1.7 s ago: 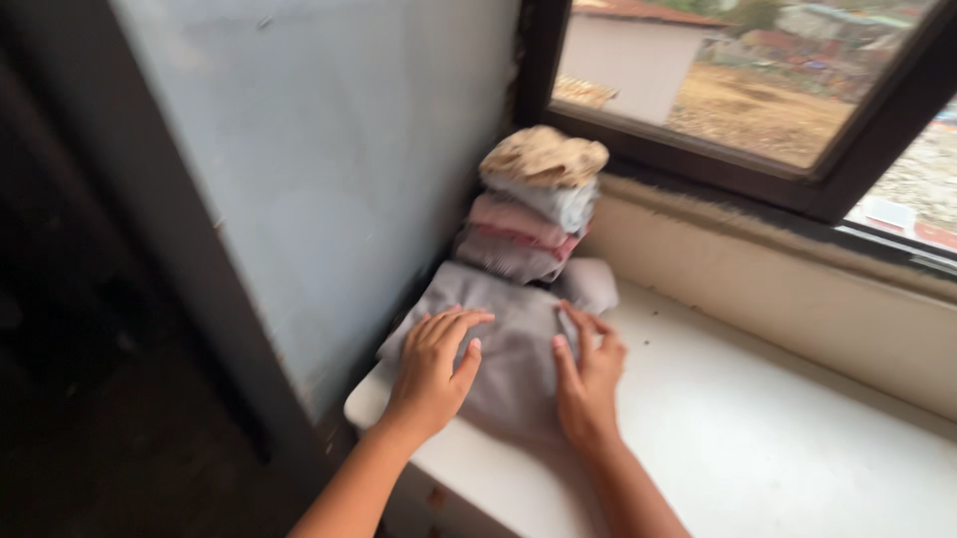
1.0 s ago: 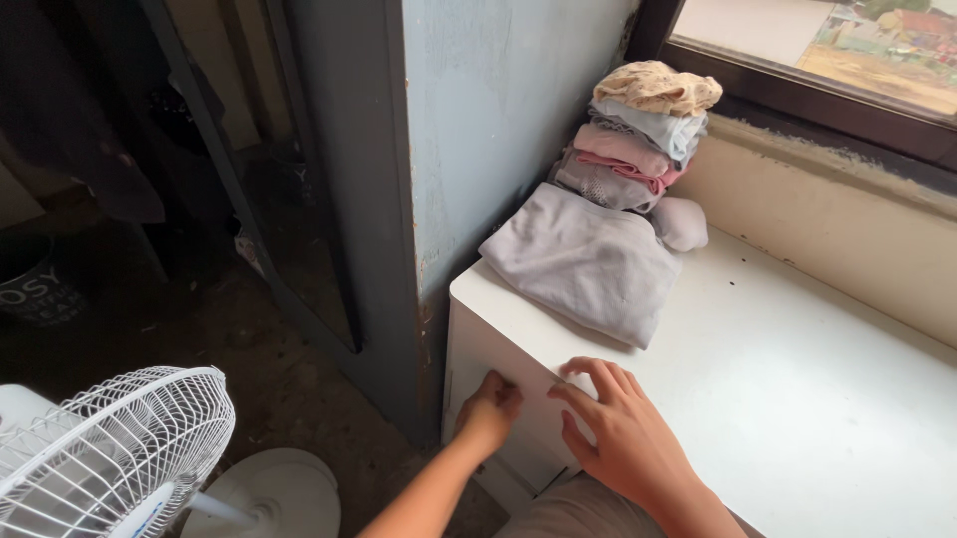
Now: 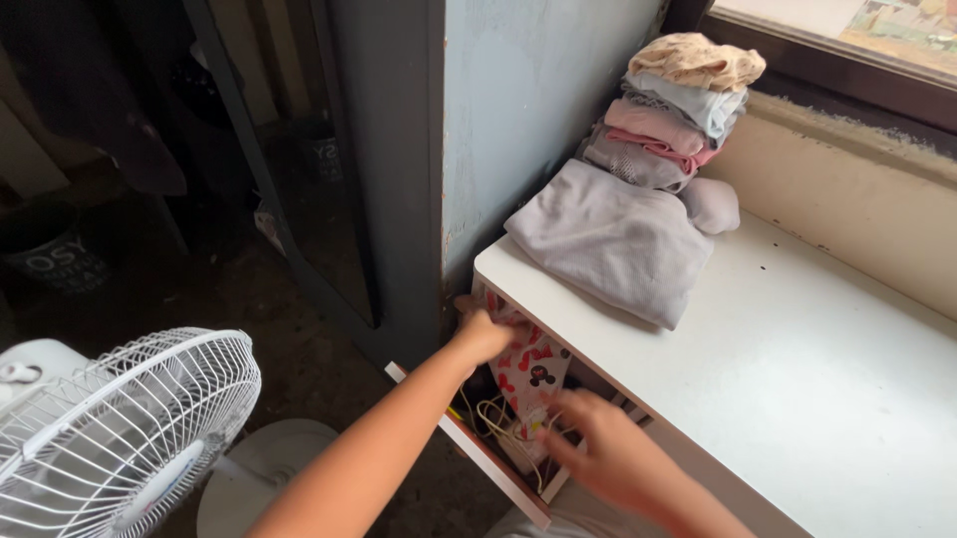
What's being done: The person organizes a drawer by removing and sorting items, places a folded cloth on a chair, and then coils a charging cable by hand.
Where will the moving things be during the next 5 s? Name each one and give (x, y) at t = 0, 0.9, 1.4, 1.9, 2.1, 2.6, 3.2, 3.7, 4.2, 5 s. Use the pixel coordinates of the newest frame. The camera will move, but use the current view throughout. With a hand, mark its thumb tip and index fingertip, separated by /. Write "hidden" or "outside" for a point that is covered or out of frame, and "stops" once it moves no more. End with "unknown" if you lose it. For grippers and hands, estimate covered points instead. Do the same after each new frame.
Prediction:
Mickey Mouse print plastic bag: (526, 374) (501, 378) (586, 301) (814, 319) (788, 313) (845, 245) stops
white charger with yellowish cable: (505, 427) (505, 427) (505, 427) (505, 427) (505, 427) (505, 427) (506, 423) (487, 364) (862, 294) outside
left hand: (526, 331)/(469, 300) (500, 377)/(494, 340) (661, 253)/(636, 212) (788, 322)/(778, 279) (737, 336)/(742, 295) (478, 422)/(466, 405) (461, 404)/(452, 376) (457, 308)/(467, 307) (586, 344)/(592, 324) (748, 399)/(768, 366)
right hand: (538, 433)/(536, 395) (492, 395)/(483, 389) (572, 321)/(574, 298) (848, 335)/(862, 288) (855, 339)/(838, 321) (571, 406)/(554, 388) (523, 447)/(489, 422) (504, 390)/(491, 334) (833, 323)/(908, 270) (935, 379)/outside

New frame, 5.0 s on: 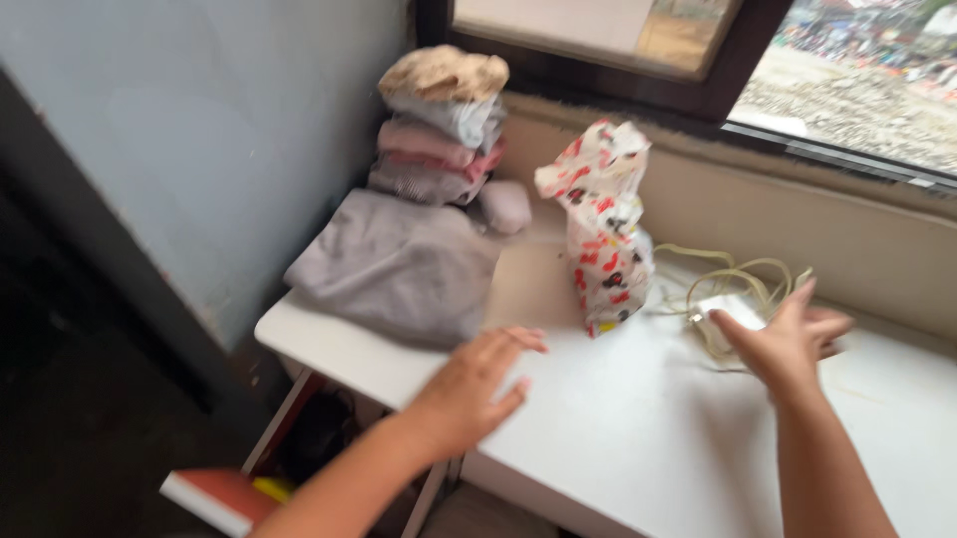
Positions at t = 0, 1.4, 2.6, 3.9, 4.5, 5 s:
folded gray cloth: (396, 269) (396, 269) (468, 327) outside outside outside
white wooden drawer: (307, 456) (334, 448) hidden hidden hidden hidden
left hand: (527, 386)/(539, 350) (349, 417)/(339, 307) (442, 294)/(415, 284) outside outside outside
right hand: (708, 314)/(816, 282) (368, 377)/(370, 307) (523, 304)/(504, 315) unknown

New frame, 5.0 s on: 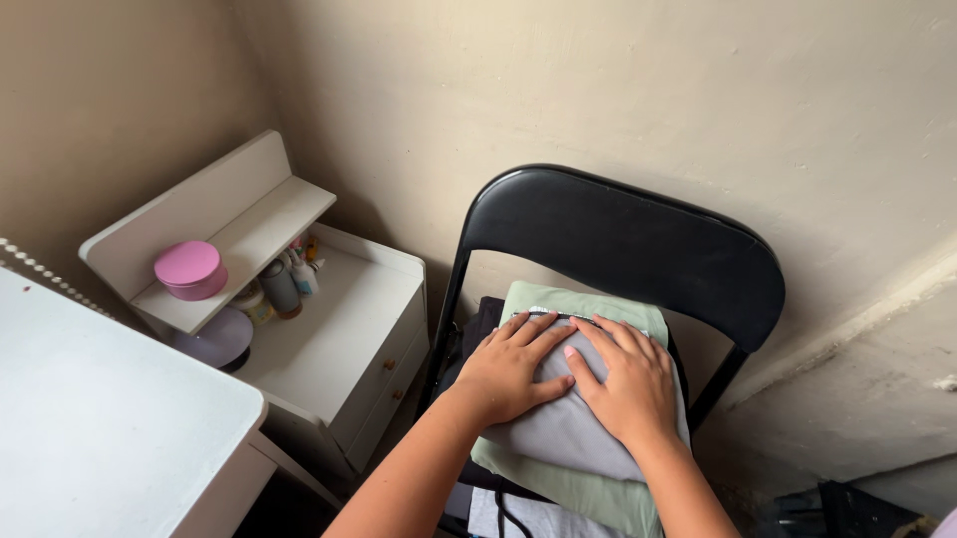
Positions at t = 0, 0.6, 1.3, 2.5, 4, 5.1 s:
folded gray cloth: (573, 407) (596, 439) hidden hidden hidden hidden
left hand: (569, 386)/(570, 324) (338, 350)/(324, 275) outside unknown
right hand: (573, 355)/(582, 322) (358, 374)/(348, 309) outside outside outside unknown

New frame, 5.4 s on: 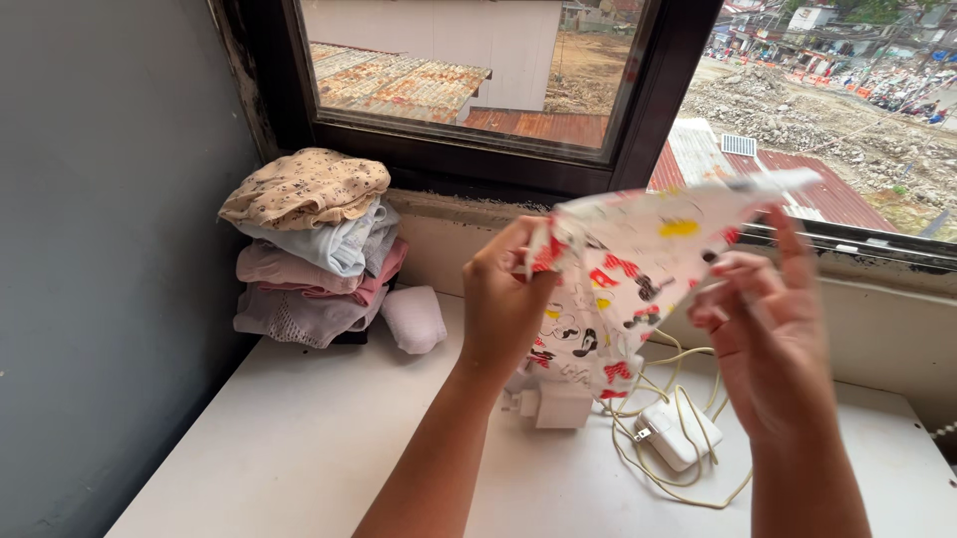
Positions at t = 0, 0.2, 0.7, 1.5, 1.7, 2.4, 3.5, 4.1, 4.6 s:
Mickey Mouse print plastic bag: (621, 284) (588, 247) (525, 232) (579, 282) (541, 300) (519, 363) (501, 376) (570, 388) (653, 401)
left hand: (565, 244)/(566, 235) (530, 230)/(522, 218) (481, 222)/(485, 228) (595, 368)/(480, 228) (566, 385)/(490, 289) (475, 347)/(503, 336) (474, 340)/(454, 308) (539, 392)/(536, 350) (619, 376)/(612, 341)
right hand: (734, 281)/(764, 207) (615, 338)/(634, 268) (634, 306)/(633, 287) (618, 328)/(630, 275) (576, 352)/(587, 301) (573, 393)/(545, 339) (513, 405)/(509, 360) (628, 374)/(604, 342) (677, 431)/(660, 411)

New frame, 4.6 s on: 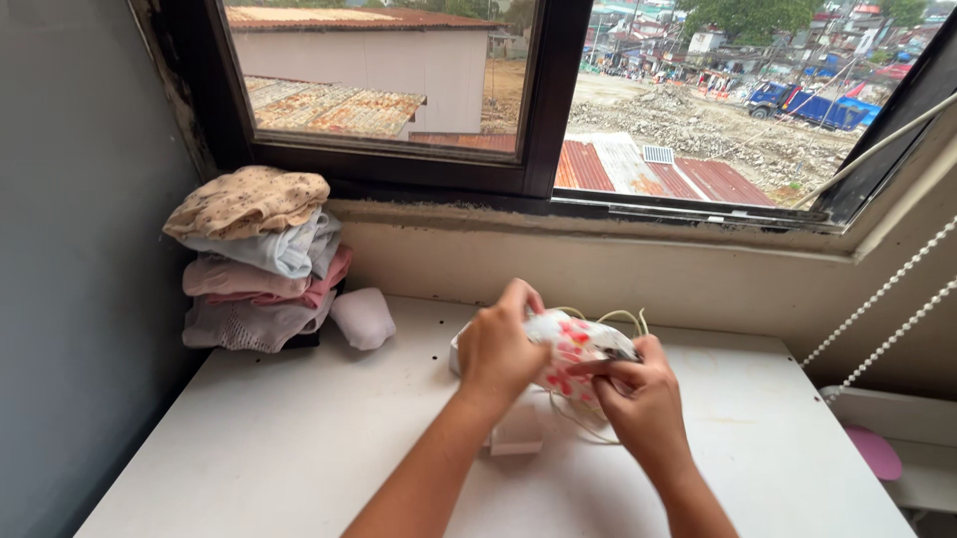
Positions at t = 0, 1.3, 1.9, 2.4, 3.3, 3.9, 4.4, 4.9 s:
Mickey Mouse print plastic bag: (576, 356) (560, 359) (420, 381) (409, 406) (407, 404) (393, 402) (400, 390) (380, 395)
large white round-pin plug adapter: (514, 433) (514, 433) (514, 433) (514, 433) (514, 433) (514, 433) (525, 419) (422, 384)
left hand: (545, 337)/(536, 308) (514, 376)/(536, 366) (369, 432)/(358, 402) (373, 441)/(341, 399) (357, 409)/(359, 365) (388, 395)/(383, 373) (386, 342)/(397, 332) (303, 348)/(343, 330)
right hand: (600, 380)/(585, 366) (588, 390)/(587, 349) (462, 351)/(471, 365) (460, 411)/(457, 379) (423, 396)/(418, 389) (408, 388)/(399, 370) (506, 453)/(497, 392) (391, 409)/(392, 366)

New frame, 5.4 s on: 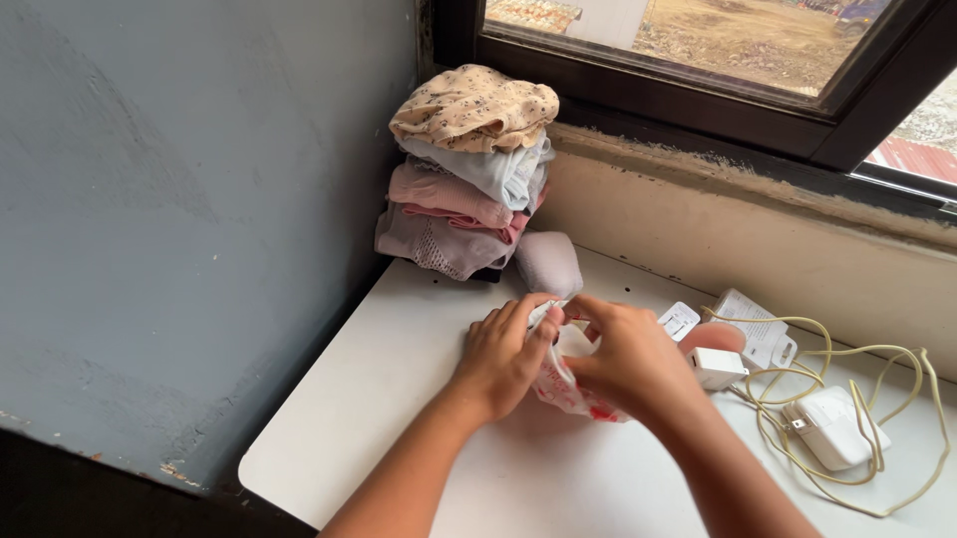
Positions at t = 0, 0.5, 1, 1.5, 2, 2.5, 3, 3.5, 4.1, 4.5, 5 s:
Mickey Mouse print plastic bag: (565, 366) (572, 372) (589, 355) (590, 352) (613, 368) (593, 361) (598, 360) (622, 358) (598, 365) (592, 356) (607, 354)
small white flat-pin plug adapter: (716, 368) (716, 368) (716, 368) (716, 368) (712, 359) (618, 332) (609, 350) (618, 363) hidden hidden hidden
white cube plug adapter: (676, 324) (676, 324) (676, 324) (676, 324) (676, 324) (676, 324) (676, 324) (671, 298) (604, 343) (607, 356) (617, 335)
left hand: (558, 323)/(552, 298) (552, 420)/(547, 314) (548, 380)/(536, 356) (548, 385)/(541, 368) (575, 362)/(591, 339) (541, 323)/(524, 278) (572, 347)/(573, 302) (603, 371)/(608, 345) (555, 325)/(561, 285) (552, 344)/(565, 324) (573, 352)/(583, 314)
right hand: (561, 356)/(571, 315) (585, 410)/(550, 348) (579, 375)/(591, 328) (603, 372)/(601, 339) (701, 392)/(694, 353) (632, 335)/(644, 304) (624, 335)/(620, 323) (690, 313)/(691, 275) (610, 329)/(617, 311) (589, 383)/(623, 334) (658, 337)/(641, 322)

